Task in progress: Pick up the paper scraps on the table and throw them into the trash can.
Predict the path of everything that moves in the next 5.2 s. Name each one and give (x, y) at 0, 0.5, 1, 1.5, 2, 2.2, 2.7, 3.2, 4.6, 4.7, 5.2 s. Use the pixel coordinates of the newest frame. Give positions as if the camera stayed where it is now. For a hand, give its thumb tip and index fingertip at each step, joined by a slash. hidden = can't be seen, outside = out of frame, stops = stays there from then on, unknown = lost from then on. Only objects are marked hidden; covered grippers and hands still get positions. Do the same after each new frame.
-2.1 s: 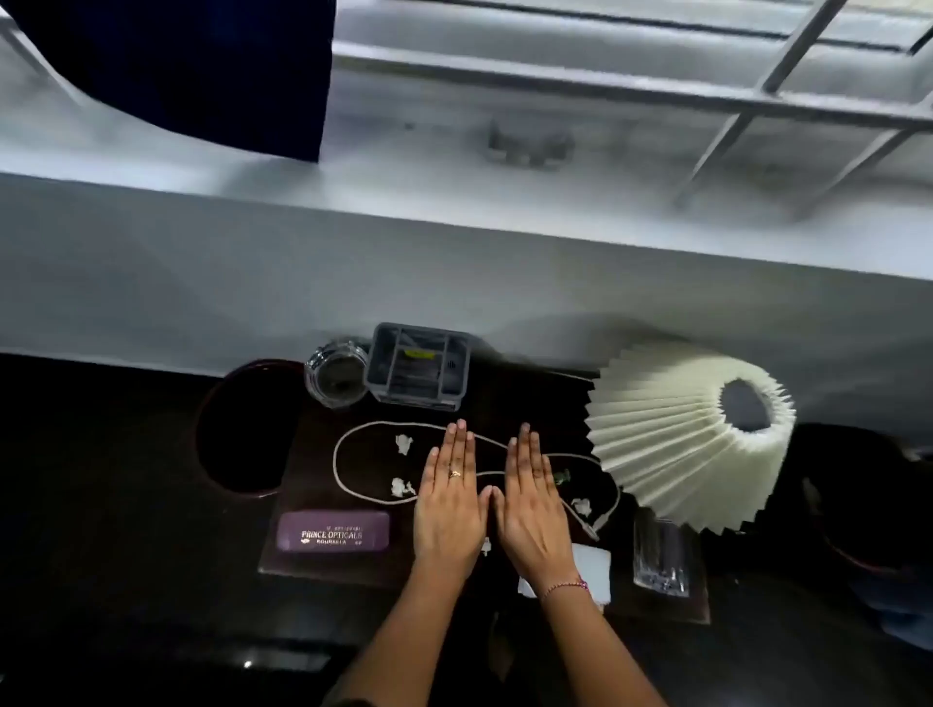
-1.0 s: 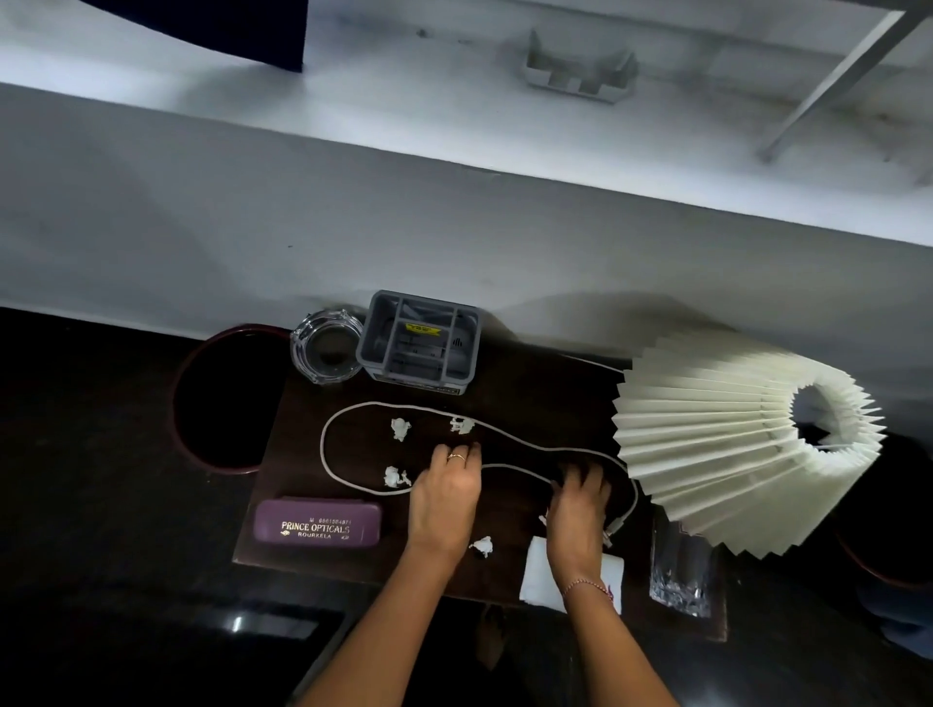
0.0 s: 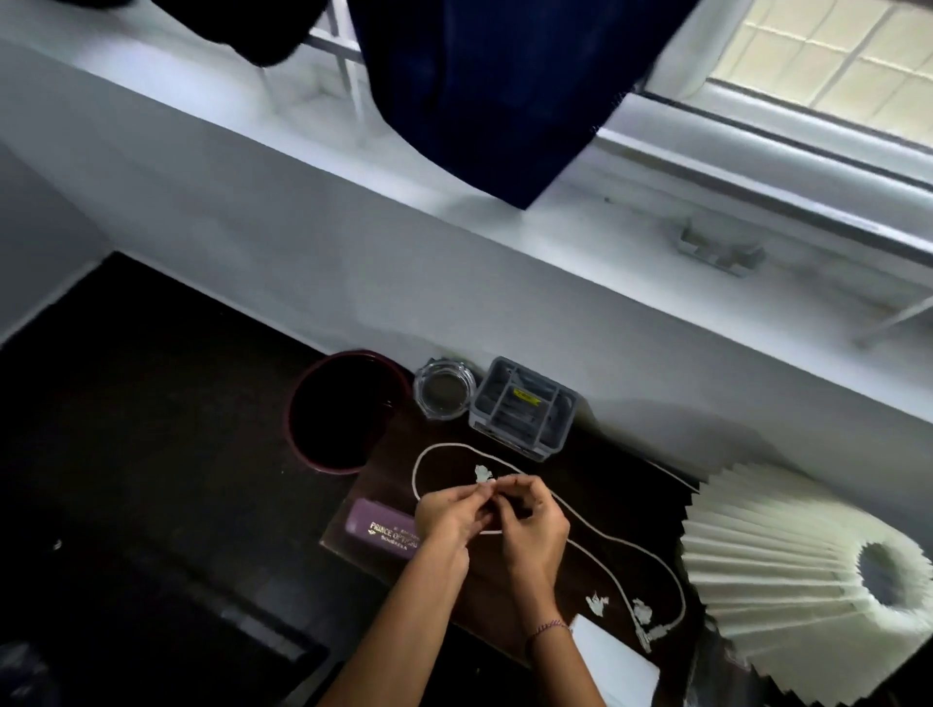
white paper scrap: (596, 603) (596, 603) (596, 603) (596, 603) (596, 603) (597, 603) (582, 568) (521, 503) hidden hidden hidden
left hand: (492, 486)/(492, 487) (359, 423)/(360, 421) (334, 418)/(322, 418) (414, 469)/(420, 466) (502, 535)/(508, 532) (524, 551)/(527, 548) (541, 559)/(537, 560) (519, 506)/(519, 505) (396, 438)/(395, 434) (414, 449)/(413, 444) (464, 485)/(465, 480)
right hand: (494, 497)/(494, 483) (428, 459)/(431, 432) (419, 470)/(411, 448) (541, 534)/(542, 513) (591, 601)/(602, 582) (593, 598)/(598, 585) (582, 576)/(587, 572) (525, 511)/(532, 506) (484, 474)/(480, 463) (516, 495)/(514, 482) (619, 594)/(633, 587)

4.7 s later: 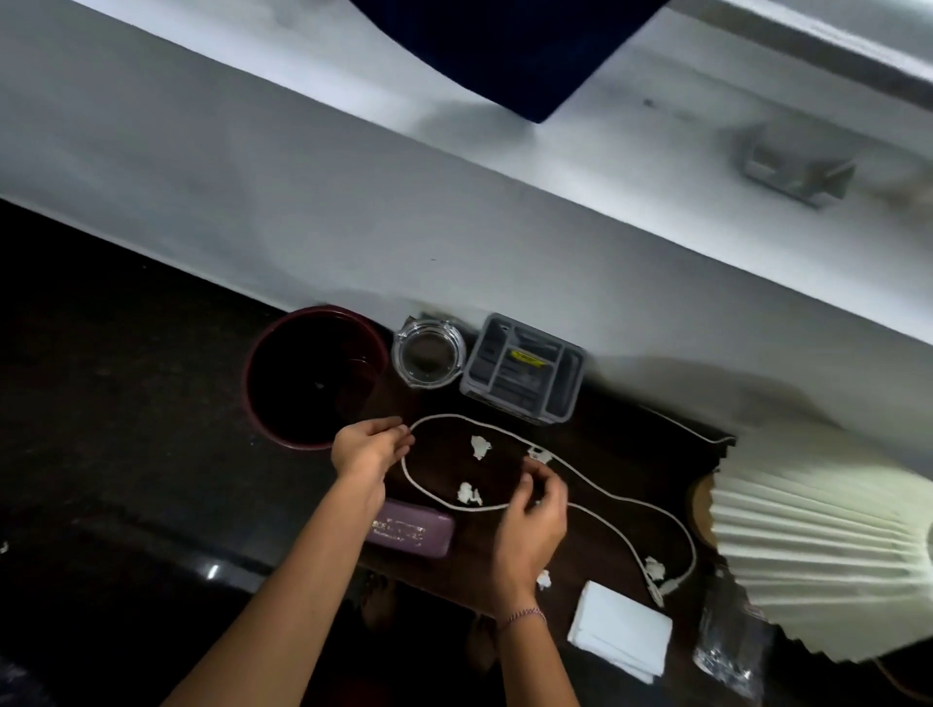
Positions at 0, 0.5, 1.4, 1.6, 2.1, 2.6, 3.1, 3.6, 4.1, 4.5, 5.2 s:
white paper scrap: (655, 568) hidden hidden (578, 496) (420, 426) (310, 385) (343, 405) stops
white paper scrap: (539, 456) (539, 456) (539, 456) (539, 456) (539, 456) (539, 456) (539, 456) (539, 461) (495, 440) (386, 418) (294, 382)
left hand: (403, 431)/(401, 423) (466, 467)/(464, 458) (461, 466)/(463, 458) (458, 460)/(462, 451) (408, 432)/(406, 428) (270, 383)/(273, 377) (310, 414)/(313, 406) (379, 449)/(380, 442) (424, 453)/(424, 449) (390, 421)/(386, 421) (265, 359)/(269, 361)
right hand: (527, 476)/(524, 462) (635, 559)/(647, 547) (643, 542)/(640, 531) (592, 498)/(596, 490) (414, 440)/(417, 418) (368, 421)/(368, 397) (429, 441)/(424, 426) (548, 493)/(531, 458) (493, 458)/(491, 445) (388, 428)/(400, 404) (396, 430)/(412, 390)

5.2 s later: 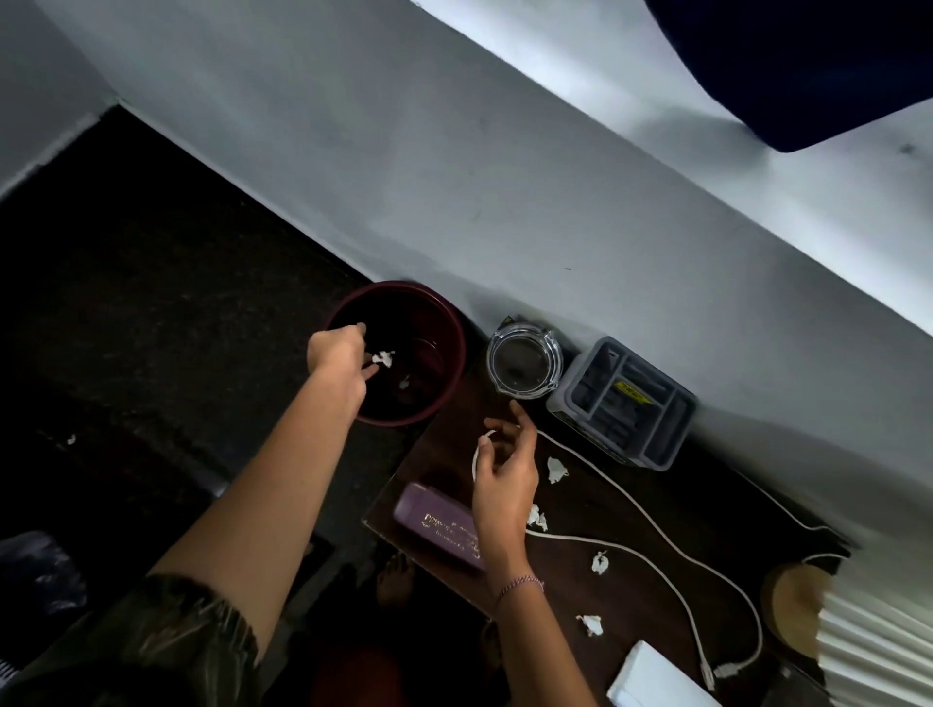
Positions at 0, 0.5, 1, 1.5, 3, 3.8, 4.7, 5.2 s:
white paper scrap: (590, 624) (592, 625) (593, 626) (558, 528) hidden hidden hidden hidden
white paper scrap: (599, 563) (599, 563) (599, 563) hidden (599, 563) (548, 510) (405, 365) hidden
left hand: (363, 331)/(363, 332) (434, 420)/(437, 418) (497, 491)/(498, 486) (554, 526)/(547, 523) (457, 444)/(465, 451) (548, 510)/(547, 524) (394, 370)/(359, 359) (400, 424)/(397, 418)
right hand: (483, 436)/(509, 399) (597, 533)/(605, 514) (588, 620)/(596, 615) (558, 533)/(591, 540) (611, 554)/(624, 539) (552, 520)/(583, 533) (503, 474)/(514, 446) (507, 500)/(516, 484)

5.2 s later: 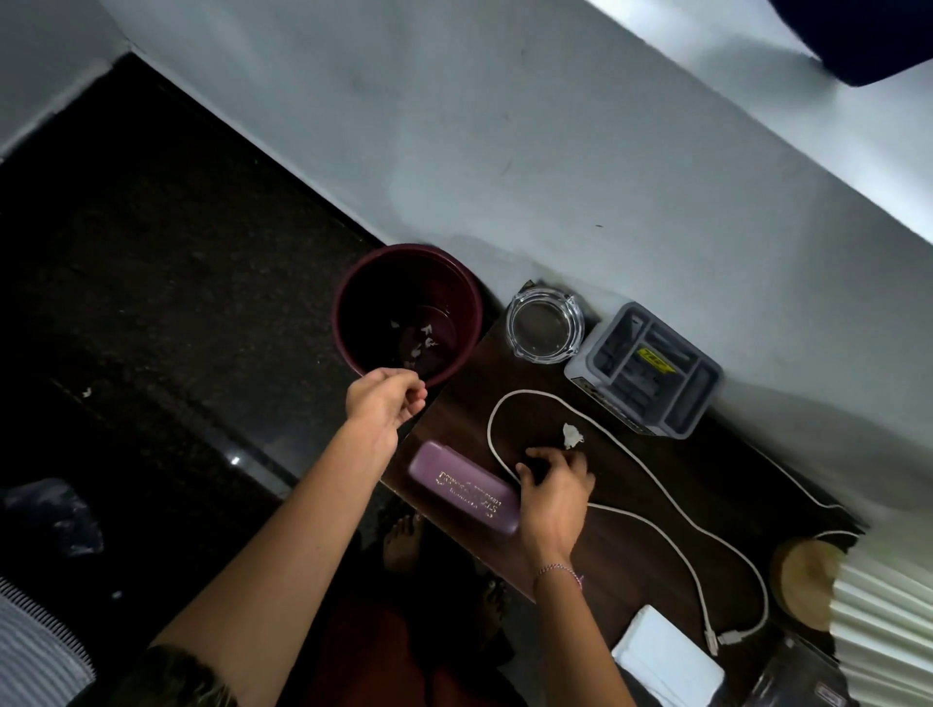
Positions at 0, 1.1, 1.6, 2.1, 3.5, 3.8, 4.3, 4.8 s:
white paper scrap: hidden (468, 409) (403, 326) hidden hidden hidden hidden hidden
white paper scrap: (571, 434) (571, 434) (571, 434) (571, 434) (484, 378) (438, 358) (426, 318) hidden
left hand: (417, 382)/(416, 375) (475, 402)/(469, 401) (401, 324)/(401, 317) (394, 346)/(396, 347) (505, 390)/(495, 383) (446, 367)/(446, 356) (393, 322)/(387, 309) (391, 435)/(399, 422)
right hand: (521, 463)/(531, 448) (473, 404)/(492, 404) (470, 396)/(477, 368) (504, 415)/(502, 389) (500, 441)/(493, 408) (478, 423)/(462, 378) (493, 414)/(477, 379) (546, 520)/(548, 500)

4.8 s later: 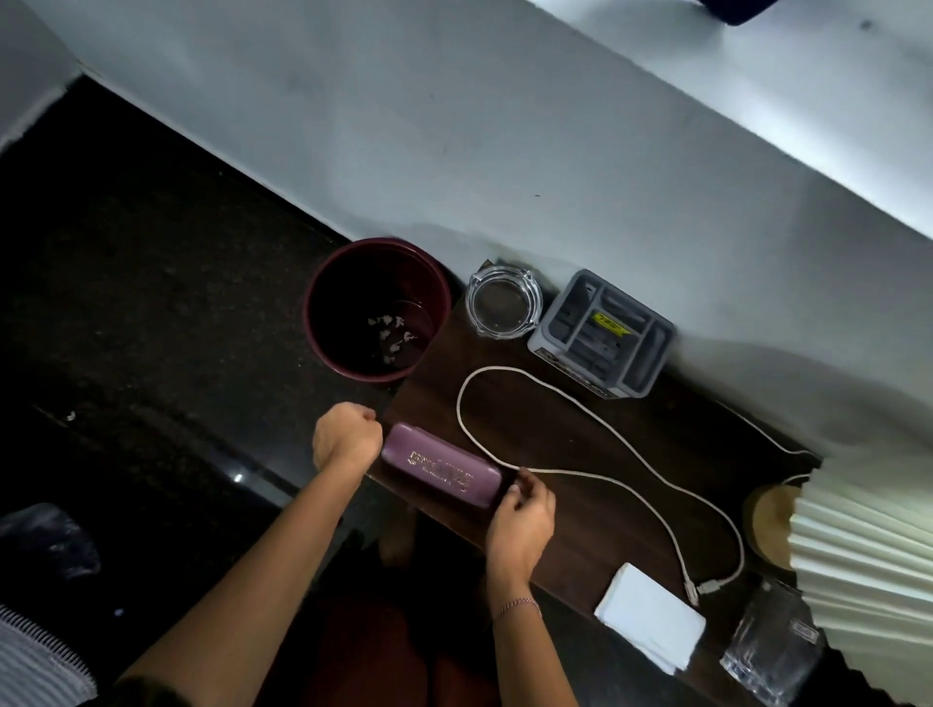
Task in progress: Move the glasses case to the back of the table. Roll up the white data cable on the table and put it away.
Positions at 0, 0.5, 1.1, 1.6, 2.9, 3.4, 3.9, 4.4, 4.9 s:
purple glasses case: (443, 466) (461, 470) (679, 451) (681, 444) (713, 397) stops
white data cable: (481, 370) (481, 370) (481, 370) (481, 370) (498, 368) (503, 377) (551, 422) (450, 399) (480, 385)
left hand: (361, 421)/(370, 408) (394, 440)/(398, 434) (638, 448)/(630, 403) (642, 488)/(663, 440) (663, 505)/(670, 474) (626, 524)/(649, 513) (666, 474)/(709, 442) (492, 355)/(534, 306) (513, 396)/(571, 391)
right hand: (519, 489)/(520, 471) (527, 507)/(530, 485) (727, 493)/(746, 476) (694, 519)/(724, 480) (678, 522)/(674, 517) (631, 490)/(659, 503) (545, 503)/(540, 513) (470, 475)/(456, 454) (509, 427)/(530, 403)

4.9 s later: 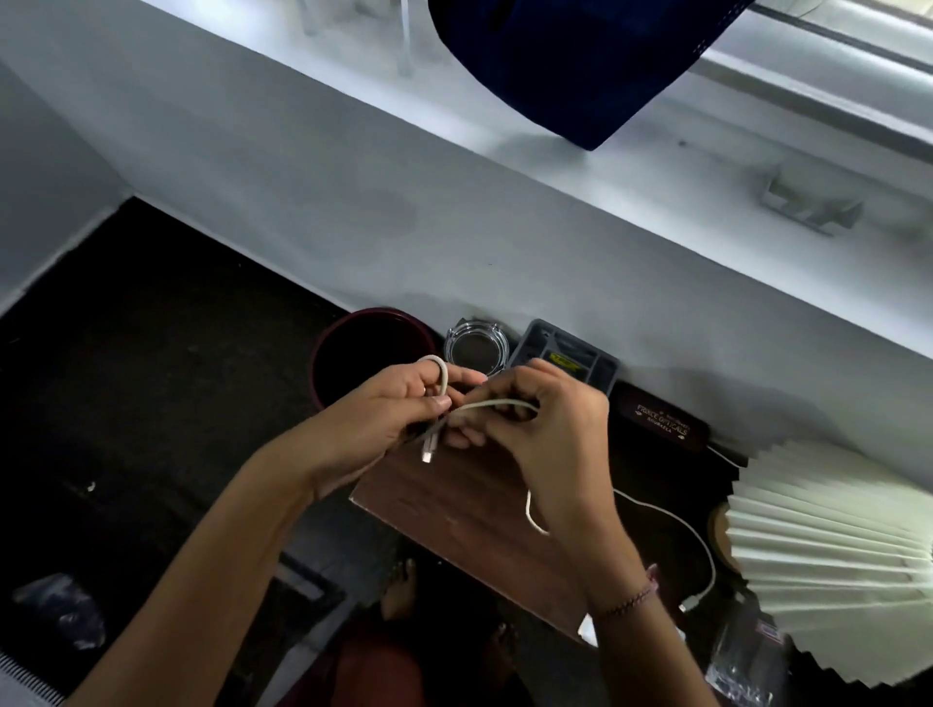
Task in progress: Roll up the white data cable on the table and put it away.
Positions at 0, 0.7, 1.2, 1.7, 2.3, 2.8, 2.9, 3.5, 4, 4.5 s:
white data cable: (449, 410) (515, 400) (468, 386) (415, 463) (477, 372) (434, 408) (433, 426) (464, 411) (448, 374) (458, 425)
left hand: (455, 397)/(495, 389) (550, 383)/(573, 367) (492, 352)/(520, 349) (450, 414)/(475, 476) (502, 336)/(535, 332) (461, 377)/(487, 400) (462, 380)/(492, 423) (488, 363)/(534, 387) (453, 348)/(480, 338) (480, 383)/(516, 415)
right hand: (451, 416)/(463, 396) (512, 414)/(500, 412) (474, 426)/(463, 428) (436, 431)/(453, 406) (459, 409)/(440, 408) (458, 405)/(467, 387) (453, 402)/(481, 382) (479, 412)/(463, 379) (454, 422)/(442, 416) (466, 381)/(482, 367)

